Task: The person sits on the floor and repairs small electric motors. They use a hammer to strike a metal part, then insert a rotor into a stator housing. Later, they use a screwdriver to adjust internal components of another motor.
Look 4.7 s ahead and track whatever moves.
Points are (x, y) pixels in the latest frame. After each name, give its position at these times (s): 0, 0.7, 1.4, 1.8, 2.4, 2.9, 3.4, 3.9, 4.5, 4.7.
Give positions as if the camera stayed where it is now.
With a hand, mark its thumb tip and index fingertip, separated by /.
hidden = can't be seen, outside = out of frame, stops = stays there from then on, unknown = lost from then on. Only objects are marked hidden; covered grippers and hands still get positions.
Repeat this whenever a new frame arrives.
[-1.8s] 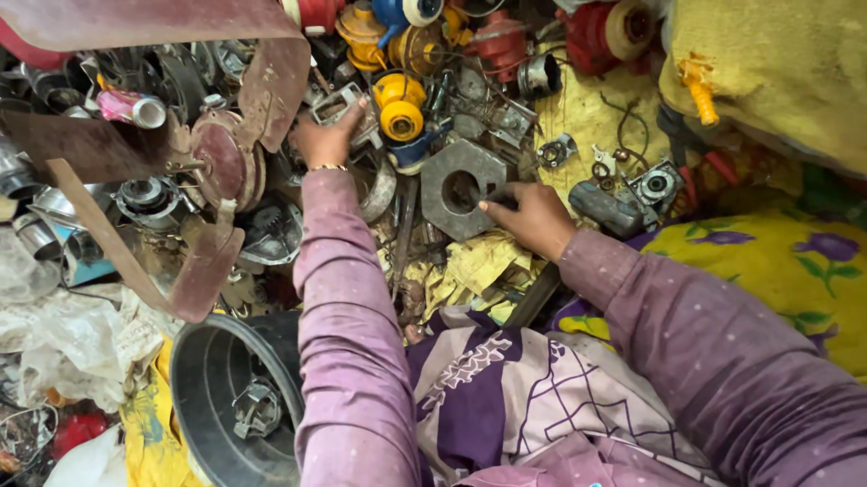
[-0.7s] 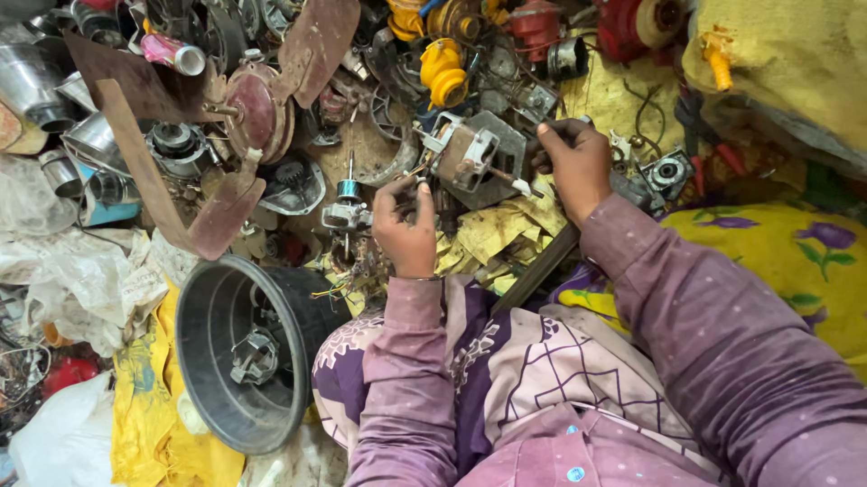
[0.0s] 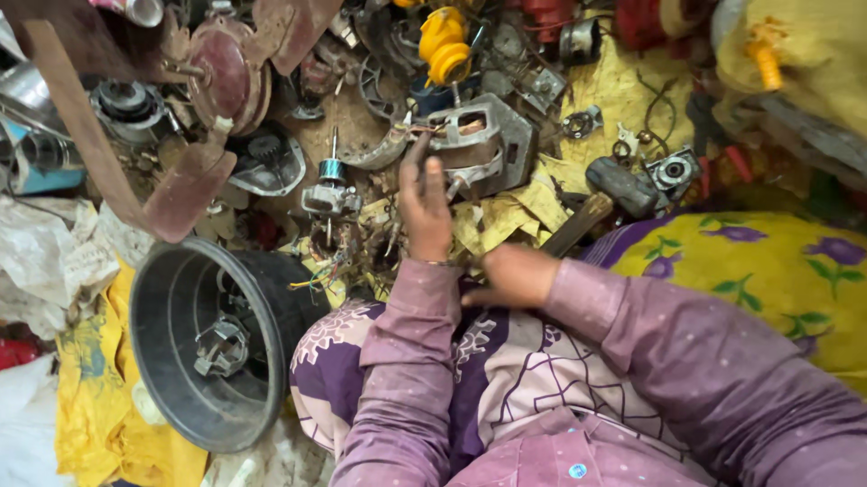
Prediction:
small electric motor with metal frame and white shaft tip: (465, 143) (464, 148) (468, 193) (479, 186) (482, 183) (479, 186) (482, 182) (479, 189) (477, 185) (491, 175)
hammer with wooden handle: (572, 230) (572, 230) (572, 230) (572, 230) (572, 230) (572, 230) (554, 263) (607, 218) (644, 279) (644, 279)
left hand: (430, 165)/(424, 138) (419, 172)/(420, 147) (378, 161)/(428, 156) (403, 148)/(442, 159) (401, 151)/(449, 159) (398, 150)/(444, 158) (403, 144)/(440, 162) (405, 153)/(447, 161) (399, 148)/(442, 154) (410, 138)/(443, 163)
right hand: (466, 294)/(483, 269) (498, 225)/(527, 213) (544, 197)/(566, 177) (529, 253)/(541, 242) (726, 170)/(751, 157) (606, 198)/(614, 176) (569, 260)/(553, 248) (616, 213)/(590, 215) (651, 220)/(660, 198) (623, 185)/(636, 168)

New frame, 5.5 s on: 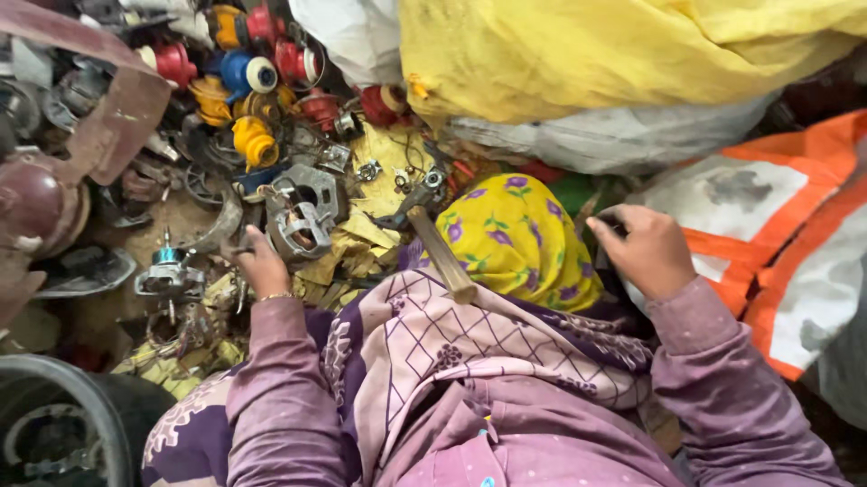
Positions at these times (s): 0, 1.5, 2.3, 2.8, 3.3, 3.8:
small electric motor with metal frame and white shaft tip: (298, 225) (315, 298) stops
hammer with wooden handle: (433, 243) (393, 257) (344, 254) (331, 265) (446, 193) (444, 213)
left hand: (248, 228)/(227, 230) (413, 331)/(422, 313) (292, 299)/(284, 277) (278, 310)/(245, 296) (407, 343)/(402, 346) (417, 349)/(400, 355)
right hand: (592, 222)/(603, 216) (636, 338)/(623, 306) (406, 253)/(409, 236) (375, 306)/(379, 283) (409, 210)/(429, 180) (420, 226)/(421, 211)

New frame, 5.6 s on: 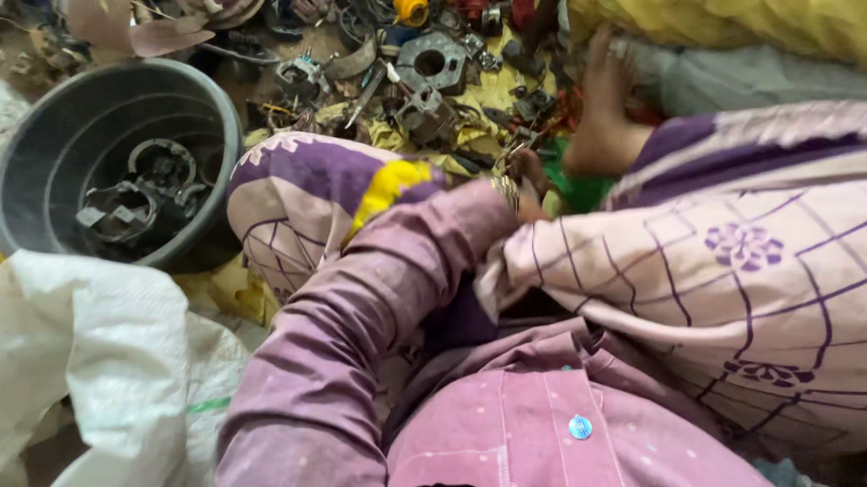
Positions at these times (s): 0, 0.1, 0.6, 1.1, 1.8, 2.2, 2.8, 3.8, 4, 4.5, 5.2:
small electric motor with metal frame and white shaft tip: (425, 115) (425, 115) (425, 115) (425, 115) (425, 115) (425, 115) (425, 115) (452, 123) (436, 101) (431, 74) (424, 93)
long red screwdriver: hidden hidden hidden hidden hidden hidden hidden outside outside (502, 69) (493, 93)
small dark metal part: hidden hidden hidden hidden (527, 124) (495, 63) hidden hidden hidden hidden hidden
left hand: (543, 223)/(524, 209) (545, 238)/(527, 225) (549, 250)/(536, 250) (547, 253)/(541, 256) (537, 124)/(529, 125) (505, 59)/(501, 58) (404, 57)/(404, 68) (433, 87)/(447, 116) (427, 64)/(439, 101) (467, 65)/(453, 59) (389, 55)/(424, 71)
right hand: (774, 145)/(793, 104) (763, 135)/(782, 94) (592, 94)/(593, 80) (604, 143)/(599, 136) (573, 174)/(576, 178) (567, 166)/(567, 168) (586, 11)/outside outside (505, 22)/outside (515, 92)/(505, 61) (516, 109)/(500, 88)

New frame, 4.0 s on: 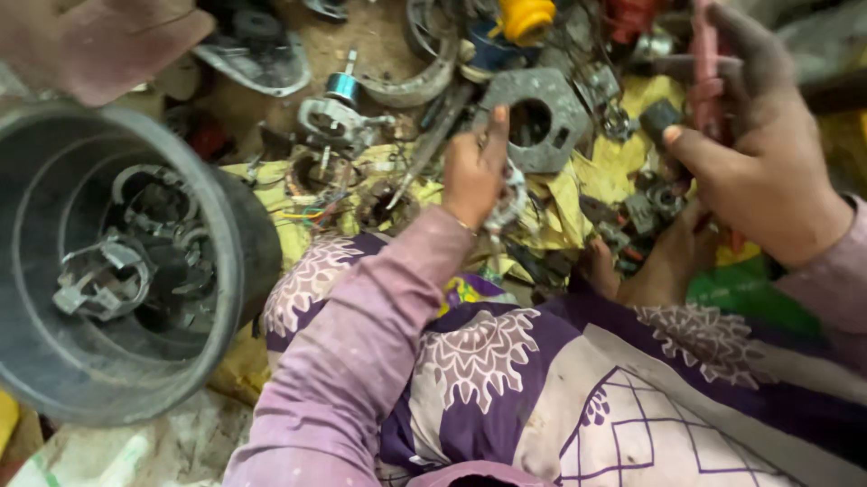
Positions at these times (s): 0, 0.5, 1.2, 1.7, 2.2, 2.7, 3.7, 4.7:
small electric motor with metal frame and white shaft tip: (501, 196) (500, 152) (483, 158) (488, 160) (504, 150) (540, 133) (493, 94) (510, 126)
long red screwdriver: (706, 81) (631, 161) (603, 219) (596, 220) (701, 155) (684, 155) (651, 157) (634, 203)
left hand: (498, 114)/(504, 157) (567, 131)/(545, 92) (434, 81)/(490, 77) (479, 112)/(511, 99) (520, 188)/(511, 108) (512, 129)/(474, 112) (453, 48)/(400, 29) (481, 61)/(492, 83)
right hand: (675, 132)/(723, 4) (641, 217)/(639, 145) (634, 271)/(616, 211) (636, 262)/(615, 216) (734, 212)/(709, 155) (700, 175)/(686, 124) (687, 190)/(694, 148) (681, 219)/(659, 217)

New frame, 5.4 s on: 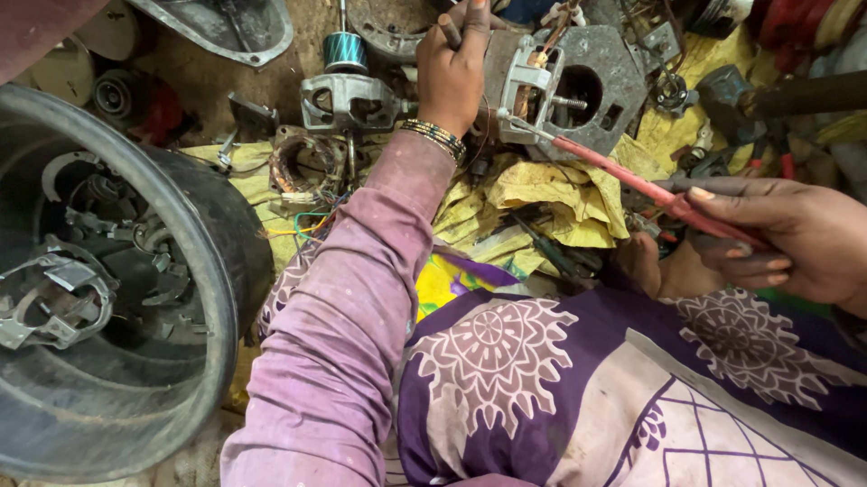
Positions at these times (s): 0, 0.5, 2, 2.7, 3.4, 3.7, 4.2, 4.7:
small electric motor with metal frame and white shaft tip: (520, 87) (518, 87) (513, 91) (511, 93) (505, 98) (510, 98) (508, 99) (508, 88)
long red screwdriver: (648, 188) (650, 188) (666, 155) (655, 172) (656, 164) (676, 152) (681, 146) (593, 145)
left hand: (478, 4)/(494, 30) (480, 3)/(493, 28) (472, 22)/(481, 38) (473, 11)/(489, 32) (466, 18)/(482, 38) stops
right hand: (709, 192)/(684, 222) (709, 198)/(680, 218) (678, 175)/(674, 157) (675, 197)/(689, 181) (626, 180)/(639, 154) (608, 151)/(620, 133) (586, 142)/(585, 110) (532, 135)/(531, 108)

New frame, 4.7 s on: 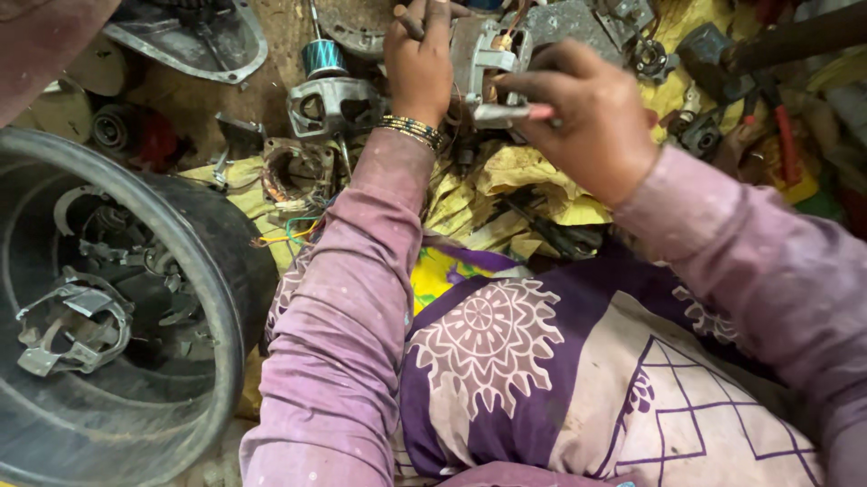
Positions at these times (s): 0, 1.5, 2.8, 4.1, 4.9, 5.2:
long red screwdriver: (576, 115) (564, 113) (565, 120) (557, 129) (552, 132) (540, 132)
right hand: (512, 111)/(507, 84) (505, 111)/(490, 87) (494, 116)/(486, 95) (495, 121)/(495, 95) (505, 126)/(511, 103) (501, 134)/(507, 110)

